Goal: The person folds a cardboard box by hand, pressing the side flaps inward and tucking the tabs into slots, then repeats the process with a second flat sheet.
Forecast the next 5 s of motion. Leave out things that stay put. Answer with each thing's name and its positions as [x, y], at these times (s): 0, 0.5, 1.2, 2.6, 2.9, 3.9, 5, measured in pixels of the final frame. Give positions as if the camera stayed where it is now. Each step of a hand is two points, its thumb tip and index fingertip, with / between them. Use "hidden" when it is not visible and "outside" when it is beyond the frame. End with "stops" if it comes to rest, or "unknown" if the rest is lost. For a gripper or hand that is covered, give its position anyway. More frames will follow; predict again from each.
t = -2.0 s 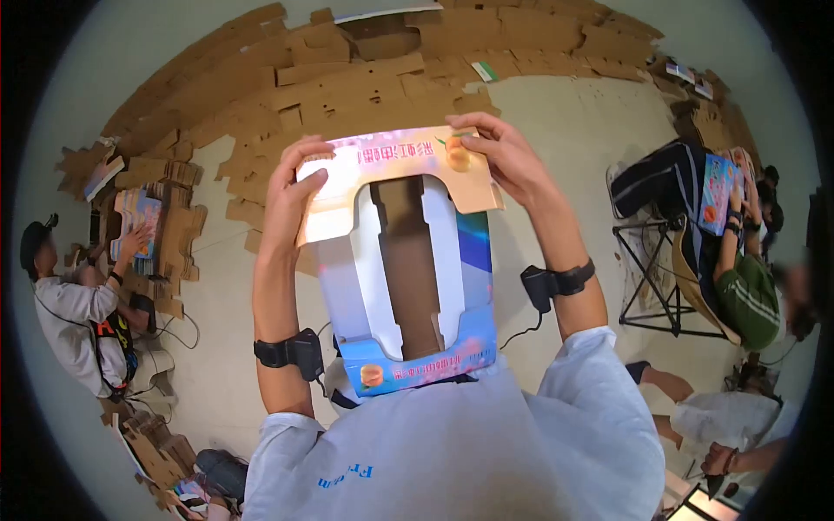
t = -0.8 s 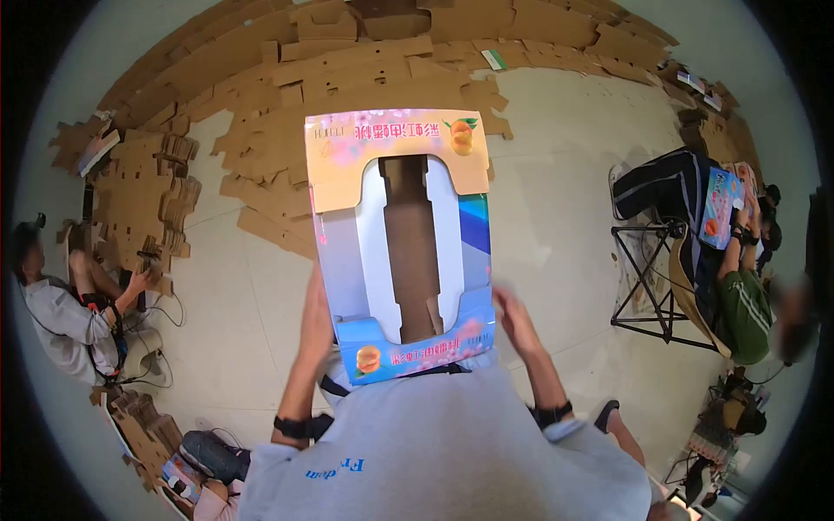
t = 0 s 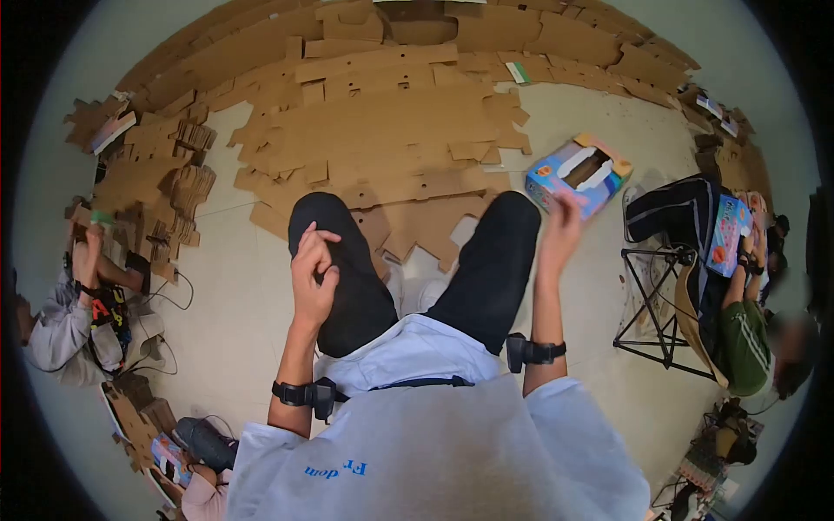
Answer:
colorful peach-print cardboard box: [579, 177] [588, 191] stops
peach-print cardboard box blank: [391, 219] [391, 219] [388, 172] [343, 295] [361, 300] [378, 244] [382, 241]
left hand: [333, 267]/[318, 270] [302, 276]/[296, 271] [296, 285]/[287, 285] [299, 327]/[292, 322] [285, 344]/[276, 335] [265, 378]/[230, 349] [343, 382]/[371, 374]
right hand: [555, 205]/[560, 196] [443, 203]/[444, 206] [449, 143]/[443, 144] [540, 299]/[534, 263] [507, 392]/[502, 356] [436, 369]/[428, 360] [436, 355]/[420, 339]

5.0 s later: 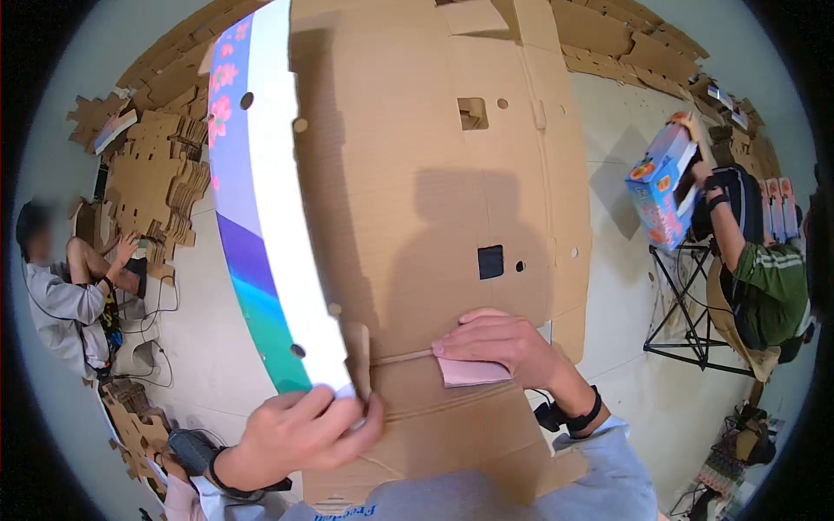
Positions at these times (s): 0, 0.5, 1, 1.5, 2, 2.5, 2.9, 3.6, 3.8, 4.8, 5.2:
peach-print cardboard box blank: [391, 215] [399, 216] [419, 224] [457, 238] [454, 251] [457, 234] [462, 227] [458, 222] [457, 223] [437, 225] [455, 227]
left hand: [336, 414]/[375, 404] [332, 445]/[360, 427] [334, 425]/[354, 417] [357, 426]/[368, 429] [384, 427]/[384, 440] [401, 423]/[279, 354] [400, 415]/[288, 343] [395, 417]/[287, 344] [390, 413]/[285, 338] [377, 420]/[274, 347] [389, 423]/[291, 350]
right hand: [467, 373]/[445, 353] [477, 369]/[464, 333] [573, 334]/[602, 280] [619, 337]/[614, 331] [512, 372]/[529, 346] [671, 283]/[640, 259] [600, 329]/[611, 277] [598, 330]/[621, 291] [588, 321]/[606, 286] [567, 289]/[574, 235] [625, 278]/[603, 247]

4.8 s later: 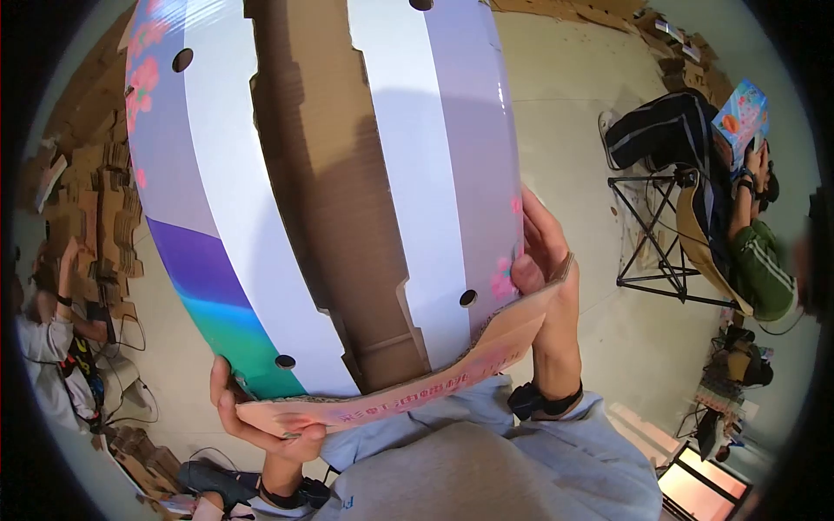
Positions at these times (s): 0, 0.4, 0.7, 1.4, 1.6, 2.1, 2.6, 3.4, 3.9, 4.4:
peach-print cardboard box blank: [332, 208] [356, 205] [371, 208] [369, 260] [367, 278] [368, 308] [360, 293] [345, 322] [375, 260] [339, 274]
left hand: [327, 435]/[208, 378] [340, 434]/[223, 378] [343, 428]/[223, 364] [284, 493]/[265, 472] [353, 481]/[318, 477] [243, 383]/[266, 409] [288, 461]/[282, 451] [328, 468]/[309, 453] [168, 453]/[159, 420] [168, 127]/[164, 74]
right hand: [510, 257]/[513, 186] [585, 230]/[552, 195] [564, 282]/[569, 223] [505, 365]/[515, 304] [521, 342]/[527, 288] [437, 141]/[454, 67] [413, 185]/[446, 133] [219, 287]/[231, 186] [548, 35]/[540, 26] [409, 20]/outside

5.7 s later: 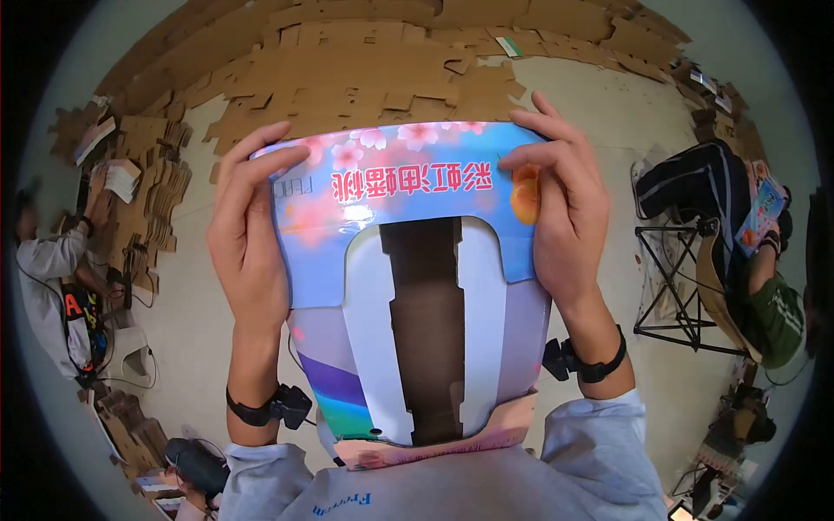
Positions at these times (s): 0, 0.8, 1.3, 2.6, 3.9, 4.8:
peach-print cardboard box blank: [417, 287] [416, 285] [406, 276] [563, 307] [596, 211] [583, 129]
peach-print cardboard box blank: hidden hidden hidden [341, 146] [341, 146] [287, 127]
left hand: [260, 183]/[294, 152] [375, 353]/[406, 269] [393, 376]/[366, 292] [383, 312]/[363, 315] [347, 346]/[331, 338] [315, 345]/[298, 353]
right hand: [548, 164]/[515, 161] [473, 328]/[463, 275] [486, 436]/[493, 348] [599, 372]/[579, 360] [575, 279]/[560, 278] [400, 112]/[396, 115]

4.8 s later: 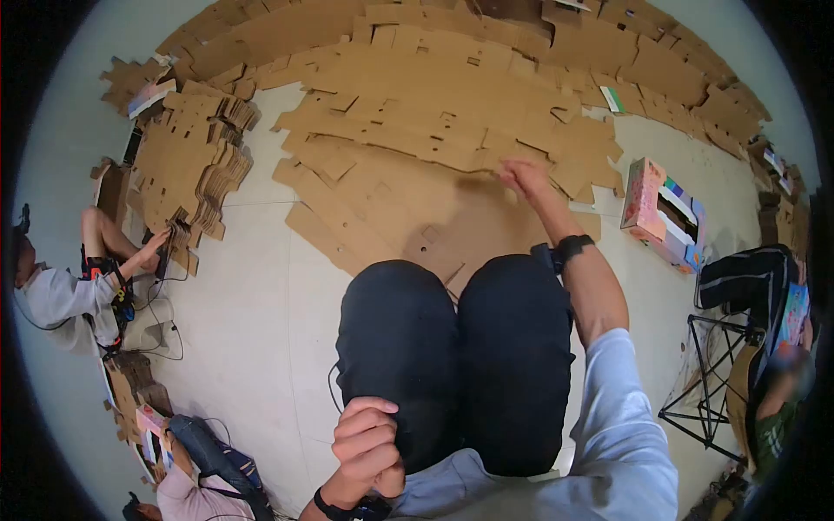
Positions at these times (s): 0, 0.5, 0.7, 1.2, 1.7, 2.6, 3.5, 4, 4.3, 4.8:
peach-print cardboard box blank: [410, 202] [459, 241] [499, 302] [514, 343] [536, 340] [530, 336] [528, 339] [513, 331] [516, 335] [554, 341]
left hand: [400, 455]/[380, 458] [433, 447]/[423, 441] [474, 431]/[483, 406] [571, 382]/[593, 318] [461, 488]/[487, 477] [464, 487]/[478, 471] [426, 472]/[430, 446] [297, 408]/[234, 351] [399, 516]/outside [516, 516]/[559, 514]
right hand: [504, 160]/[498, 161] [614, 426]/[621, 396] outside outside/[332, 502] [619, 433]/[613, 399] [626, 478]/[666, 465] [606, 423]/[701, 359] [597, 429]/[658, 384] [596, 432]/[641, 391] [624, 427]/[696, 347]

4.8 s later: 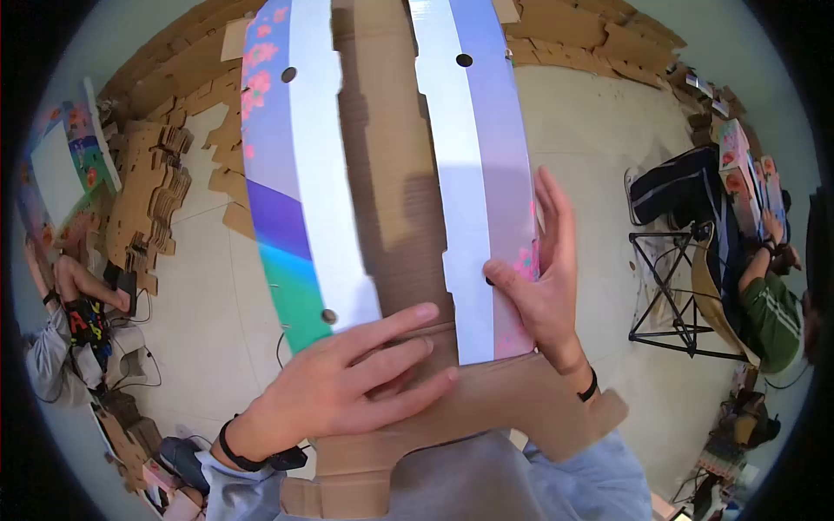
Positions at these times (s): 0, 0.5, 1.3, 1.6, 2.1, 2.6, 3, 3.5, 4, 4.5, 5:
peach-print cardboard box blank: [394, 208] [392, 207] [423, 201] [400, 189] [379, 206] [368, 220] [455, 234] [447, 239] [435, 255] [426, 250] [413, 258]
left hand: [401, 387]/[445, 378] [416, 360]/[460, 332] [365, 314]/[353, 253] [356, 385]/[341, 289] [352, 367]/[350, 315] [309, 363]/[293, 288] [295, 359]/[220, 257] [350, 340]/[293, 258] [363, 391]/[305, 311] [398, 398]/[419, 389] [394, 384]/[427, 369]
right hand: [485, 266]/[535, 171] [567, 359]/[553, 285] [602, 269]/[593, 233] [572, 247]/[571, 209] [557, 244]/[544, 209] [523, 229]/[515, 184] [517, 378]/[552, 321] [507, 388]/[552, 329] [511, 408]/[503, 379] [454, 402]/[460, 396] [471, 416]/[477, 405]

